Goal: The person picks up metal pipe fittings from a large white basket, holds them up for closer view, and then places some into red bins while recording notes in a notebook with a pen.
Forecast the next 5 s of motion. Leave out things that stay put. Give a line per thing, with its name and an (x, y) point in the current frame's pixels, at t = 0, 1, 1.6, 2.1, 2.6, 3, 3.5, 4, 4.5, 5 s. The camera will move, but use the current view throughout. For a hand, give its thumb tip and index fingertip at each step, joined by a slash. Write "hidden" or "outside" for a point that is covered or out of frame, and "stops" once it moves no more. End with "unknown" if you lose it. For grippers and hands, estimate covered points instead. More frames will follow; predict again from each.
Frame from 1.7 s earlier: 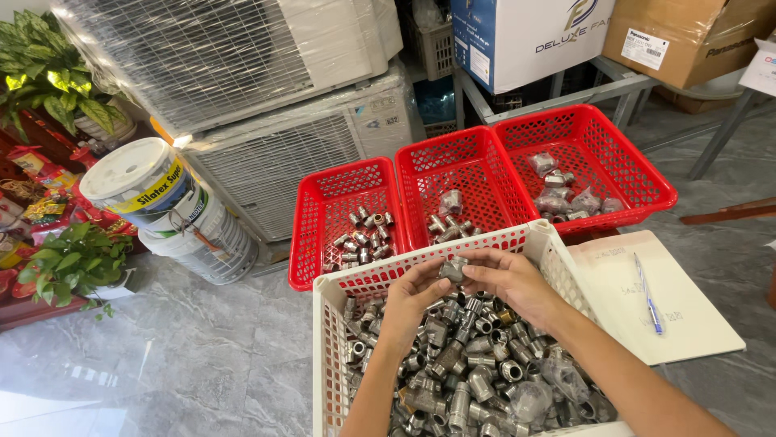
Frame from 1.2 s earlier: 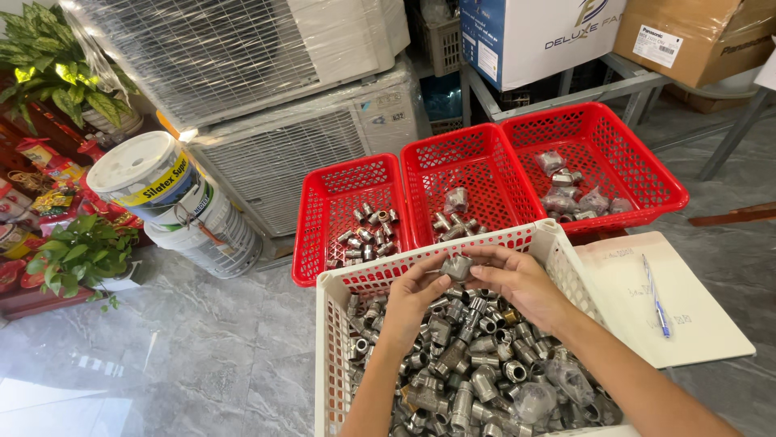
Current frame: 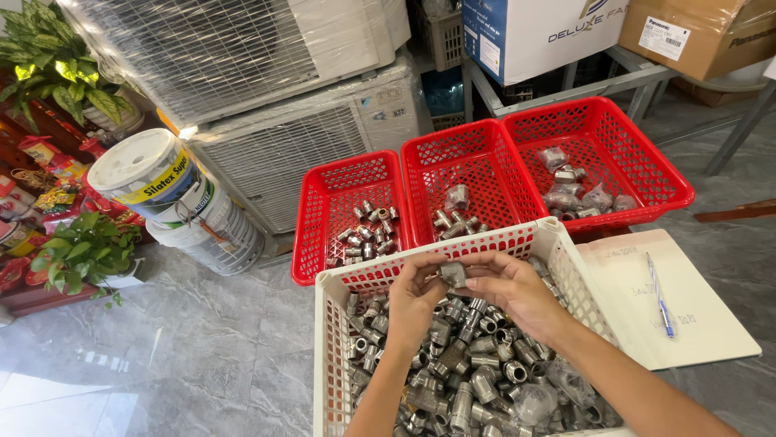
small steel pipe fitting: (453, 273) (460, 272) (463, 273) (467, 277) (465, 274) (465, 277) (623, 180) hidden hidden hidden
steel fitting in clear plastic wrap: (572, 382) (572, 382) (572, 382) (572, 382) (572, 382) (572, 382) (572, 382) (572, 382) (572, 382) (516, 316)
left hand: (451, 286)/(446, 261) (468, 284)/(458, 259) (453, 273)/(464, 261) (463, 281)/(460, 258) (463, 287)/(462, 259) (464, 290)/(464, 260) (449, 284)/(448, 265) (448, 286)/(452, 273) (452, 290)/(456, 279) (467, 290)/(468, 278)
right hand: (468, 286)/(461, 261) (474, 272)/(457, 268) (478, 264)/(470, 277) (478, 264)/(483, 296) (474, 276)/(477, 271) (472, 277)/(464, 271) (626, 167)/(626, 168) (575, 189)/(571, 188) (557, 380)/(553, 353) (525, 314)/(508, 297)

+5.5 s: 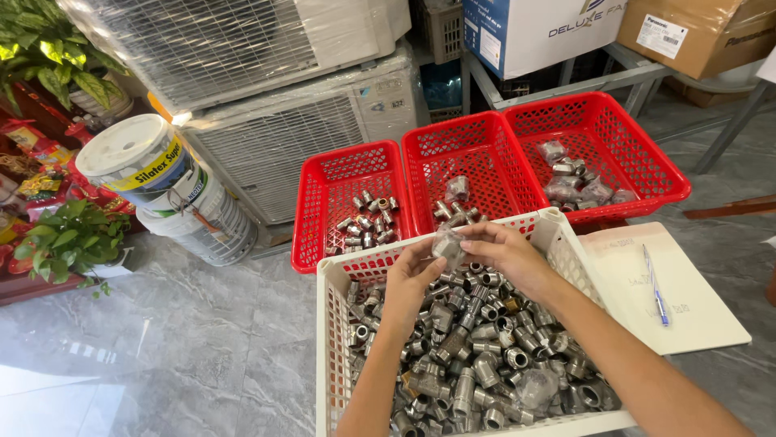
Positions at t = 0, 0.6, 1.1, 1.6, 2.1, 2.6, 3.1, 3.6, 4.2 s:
steel fitting in clear plastic wrap: (447, 248) (461, 248) (465, 252) (467, 256) (467, 257) (465, 254) (453, 248) stops
left hand: (449, 260)/(438, 239) (448, 264)/(438, 239) (453, 259)/(449, 245) (470, 268)/(459, 248) (470, 274)/(457, 247) (466, 269)/(457, 246) (456, 260)/(441, 240) (436, 246)/(438, 234) (440, 246)/(445, 251)
right hand: (463, 245)/(459, 232) (472, 259)/(466, 232) (474, 274)/(466, 238) (469, 275)/(469, 245) (468, 270)/(471, 244) (466, 275)/(459, 235) (463, 268)/(457, 237) (470, 249)/(462, 229) (476, 237)/(459, 258)

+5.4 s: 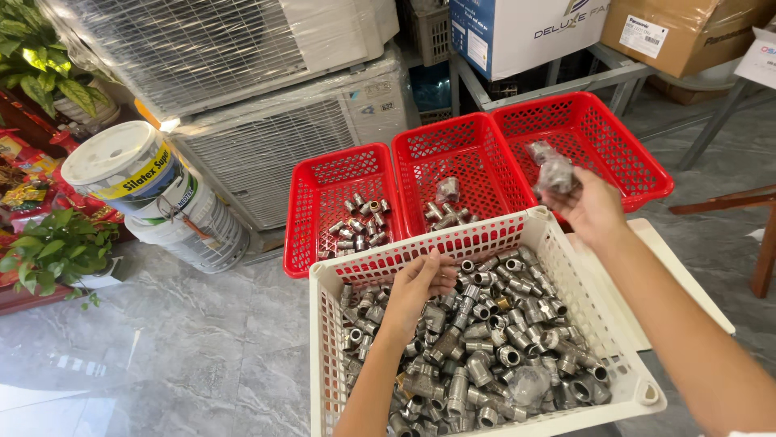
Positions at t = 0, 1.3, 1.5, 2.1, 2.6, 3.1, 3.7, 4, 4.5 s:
steel fitting in clear plastic wrap: (555, 176) (569, 169) stops
steel fitting in clear plastic wrap: (527, 385) (482, 282) (456, 253) (457, 263) (459, 266) (452, 262) (446, 261) (443, 265) (460, 249)
left hand: (437, 252)/(455, 264) (443, 256)/(456, 261) (438, 257)/(438, 250) (444, 258)/(442, 258) (441, 259)/(443, 264) (431, 252)/(436, 254) (435, 254)/(435, 247) (435, 256)/(445, 264) (446, 260)/(454, 268)
right hand: (581, 166)/(567, 176) (484, 278)/(477, 269) (464, 249)/(458, 240) (466, 256)/(457, 249) (474, 256)/(463, 252) (477, 258)/(464, 243) (466, 275)/(456, 244) (461, 268)/(452, 247) (481, 244)/(466, 246)

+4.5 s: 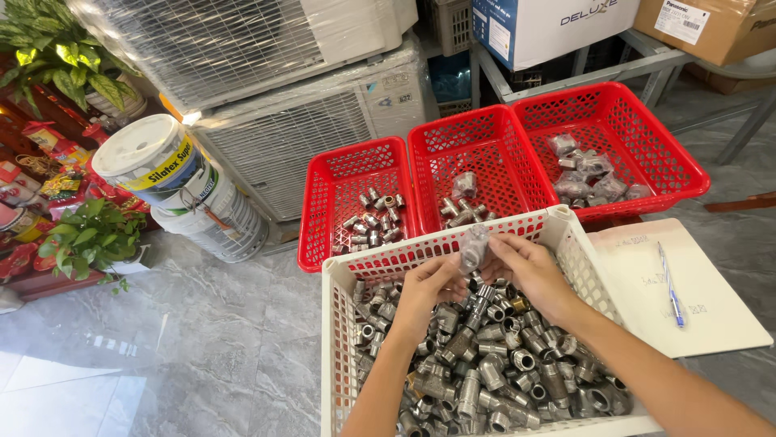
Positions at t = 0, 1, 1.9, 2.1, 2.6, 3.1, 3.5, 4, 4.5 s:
steel fitting in clear plastic wrap: (474, 248) (475, 251) (475, 252) (480, 253) (474, 253) (472, 252) (492, 250) (589, 176) (581, 176)
left hand: (460, 258)/(467, 266) (459, 260)/(460, 250) (460, 262)/(458, 245) (470, 268)/(464, 248) (461, 264)/(456, 246) (455, 264)/(454, 247) (464, 268)/(463, 253) (427, 253)/(433, 248) (416, 253)/(418, 247)
right hand: (496, 243)/(480, 244) (499, 242)/(481, 240) (487, 269)/(484, 242) (498, 262)/(493, 252) (491, 260)/(493, 230) (483, 263)/(482, 233) (498, 242)/(502, 222) (610, 159)/(624, 147) (442, 329)/(447, 302)

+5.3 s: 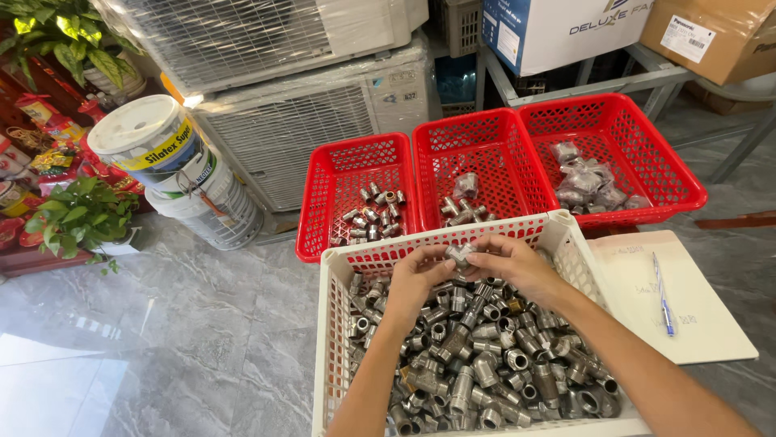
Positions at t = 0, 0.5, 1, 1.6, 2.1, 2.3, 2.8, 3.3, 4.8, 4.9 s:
left hand: (456, 267)/(450, 250) (457, 262)/(452, 247) (452, 257)/(455, 256) (458, 262)/(460, 255) (458, 266)/(452, 250) (456, 264)/(452, 248) (471, 280)/(469, 255) (478, 283)/(475, 248) (467, 272)/(468, 261) (468, 271)/(463, 254)
right hand: (473, 259)/(466, 255) (474, 269)/(465, 247) (476, 268)/(465, 246) (480, 255)/(470, 247) (479, 264)/(473, 245) (478, 264)/(472, 245) (483, 253)/(465, 252) (484, 251)/(463, 243) (475, 280)/(468, 248) (476, 278)/(469, 247)

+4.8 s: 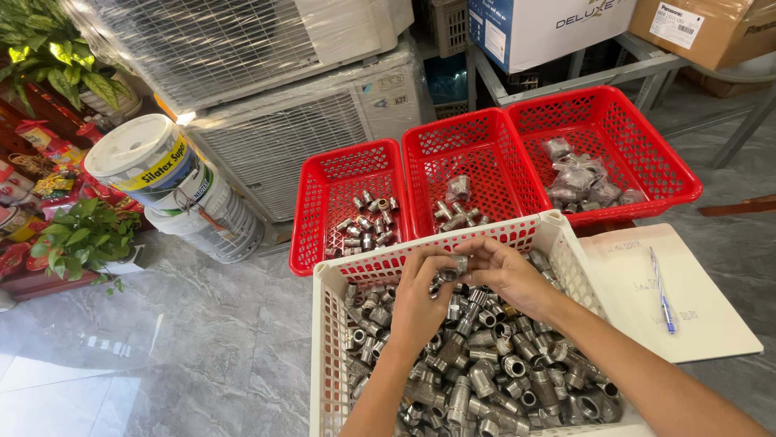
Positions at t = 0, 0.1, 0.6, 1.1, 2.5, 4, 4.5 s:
steel elbow pipe fitting: (457, 265) (456, 262) (448, 262) (563, 181) hidden hidden hidden
blue ballpoint pen: (662, 291) (662, 291) (662, 291) hidden outside outside outside
left hand: (455, 278)/(454, 267) (457, 277)/(450, 260) (446, 262)/(445, 256) (447, 267)/(455, 269) outside (696, 380)/(682, 351) (697, 386)/(682, 352)
right hand: (466, 284)/(458, 252) (466, 282)/(459, 251) (463, 264)/(449, 252) (567, 178)/(573, 180) (743, 301)/(744, 299) (723, 312)/(739, 328) (733, 306)/(756, 321)

